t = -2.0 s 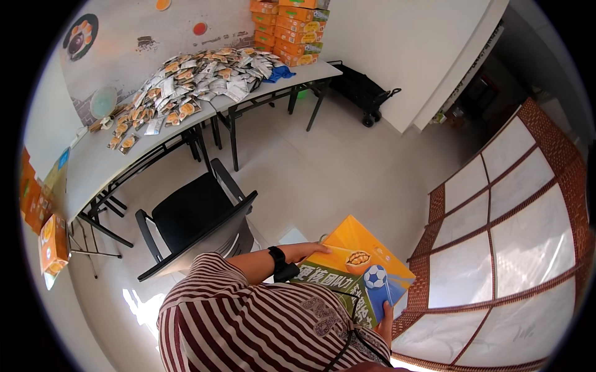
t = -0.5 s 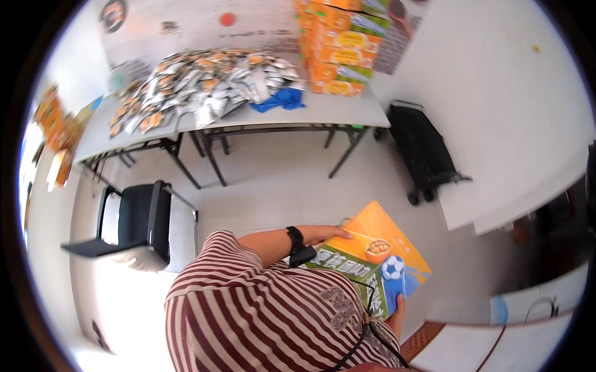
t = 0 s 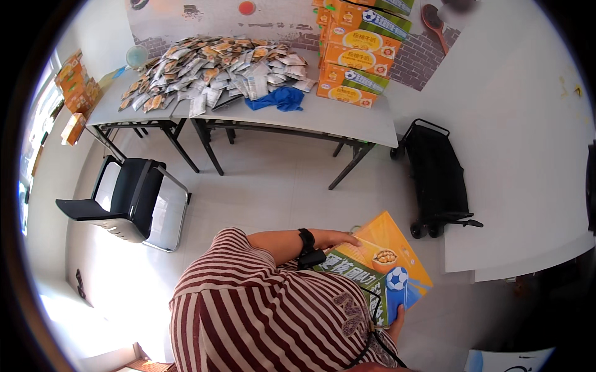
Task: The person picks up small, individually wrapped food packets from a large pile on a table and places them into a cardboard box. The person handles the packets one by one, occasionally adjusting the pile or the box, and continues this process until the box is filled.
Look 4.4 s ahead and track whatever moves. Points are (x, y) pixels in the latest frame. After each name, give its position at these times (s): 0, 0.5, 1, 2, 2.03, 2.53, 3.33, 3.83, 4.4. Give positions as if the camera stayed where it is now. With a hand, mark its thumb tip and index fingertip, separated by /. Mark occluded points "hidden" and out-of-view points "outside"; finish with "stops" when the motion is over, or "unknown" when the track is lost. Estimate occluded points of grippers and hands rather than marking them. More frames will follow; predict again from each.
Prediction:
orange, blue and green carton with soccer ball print: (379, 268) (427, 239) (452, 207) (475, 190) (476, 189) (476, 189) (455, 205) (450, 211) (451, 211)
left hand: (359, 245)/(358, 248) (417, 216)/(414, 223) (442, 189)/(439, 196) (465, 175)/(462, 181) (465, 175)/(463, 181) (455, 167)/(461, 180) (443, 194)/(446, 198) (435, 203)/(438, 208) (434, 203)/(428, 214)
right hand: (403, 306)/(392, 298) (448, 265)/(434, 264) (474, 228)/(465, 228) (492, 200)/(487, 201) (493, 199)/(488, 200) (490, 194)/(485, 193) (469, 207)/(463, 207) (466, 210)/(460, 211) (467, 209)/(465, 212)

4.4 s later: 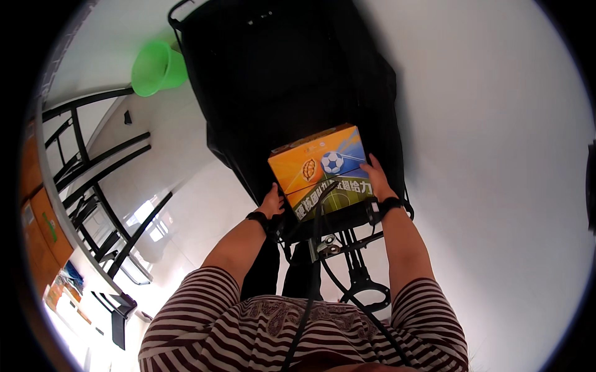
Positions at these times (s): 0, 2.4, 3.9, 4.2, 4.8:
left hand: (276, 180)/(279, 190) outside (229, 342)/(231, 338) (214, 354)/(215, 350) (199, 355)/(201, 351)

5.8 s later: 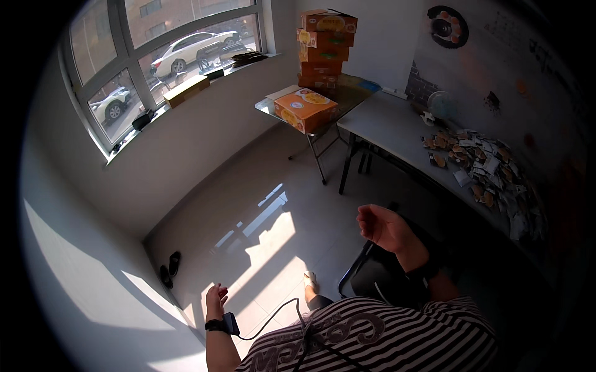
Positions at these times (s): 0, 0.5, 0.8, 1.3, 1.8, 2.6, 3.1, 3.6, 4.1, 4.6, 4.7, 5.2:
orange walnut milk cardboard box with loose flaps: (304, 109) (304, 109) (304, 109) (304, 109) (306, 109) (317, 100) (362, 95) (412, 110) (400, 116) (392, 122) (392, 120) (388, 112)
left hand: (217, 285)/(220, 284) (239, 168)/(238, 168) (300, 133)/(295, 130) (320, 121)/(319, 112) (320, 121)/(319, 116) (337, 109)/(334, 109) (368, 75)/(369, 80) (415, 115)/(414, 117) (401, 137)/(396, 134) (407, 142)/(394, 125) (406, 141)/(392, 124) (377, 119)/(378, 114)
right hand: (376, 206)/(364, 210) (400, 166)/(394, 165) (431, 185)/(426, 182) (434, 141)/(429, 138) (414, 105)/(409, 105) (420, 85)/(414, 87) (477, 120)/(473, 120) (458, 125)/(454, 126) (421, 132)/(417, 129) (411, 129)/(406, 126) (413, 123)/(409, 120) (427, 130)/(422, 126)

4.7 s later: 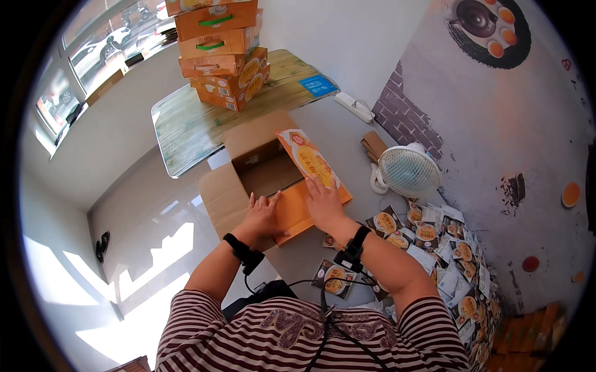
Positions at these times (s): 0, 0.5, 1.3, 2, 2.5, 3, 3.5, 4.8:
orange walnut milk cardboard box with loose flaps: (281, 182) (276, 167) (280, 170) (278, 183) (279, 193) stops
left hand: (285, 234)/(277, 192) (226, 191)/(227, 185) (280, 224)/(279, 201) (277, 219)/(268, 214) (266, 218)/(264, 204) (326, 261)/(328, 247) (323, 263)/(329, 257) (328, 266)/(330, 267)
right hand: (316, 203)/(312, 193) (352, 214)/(350, 200) (295, 239)/(298, 228) (356, 268)/(351, 259) (367, 319)/(363, 307) (351, 309)/(353, 297) (349, 277)/(347, 274) (348, 274)/(337, 276)

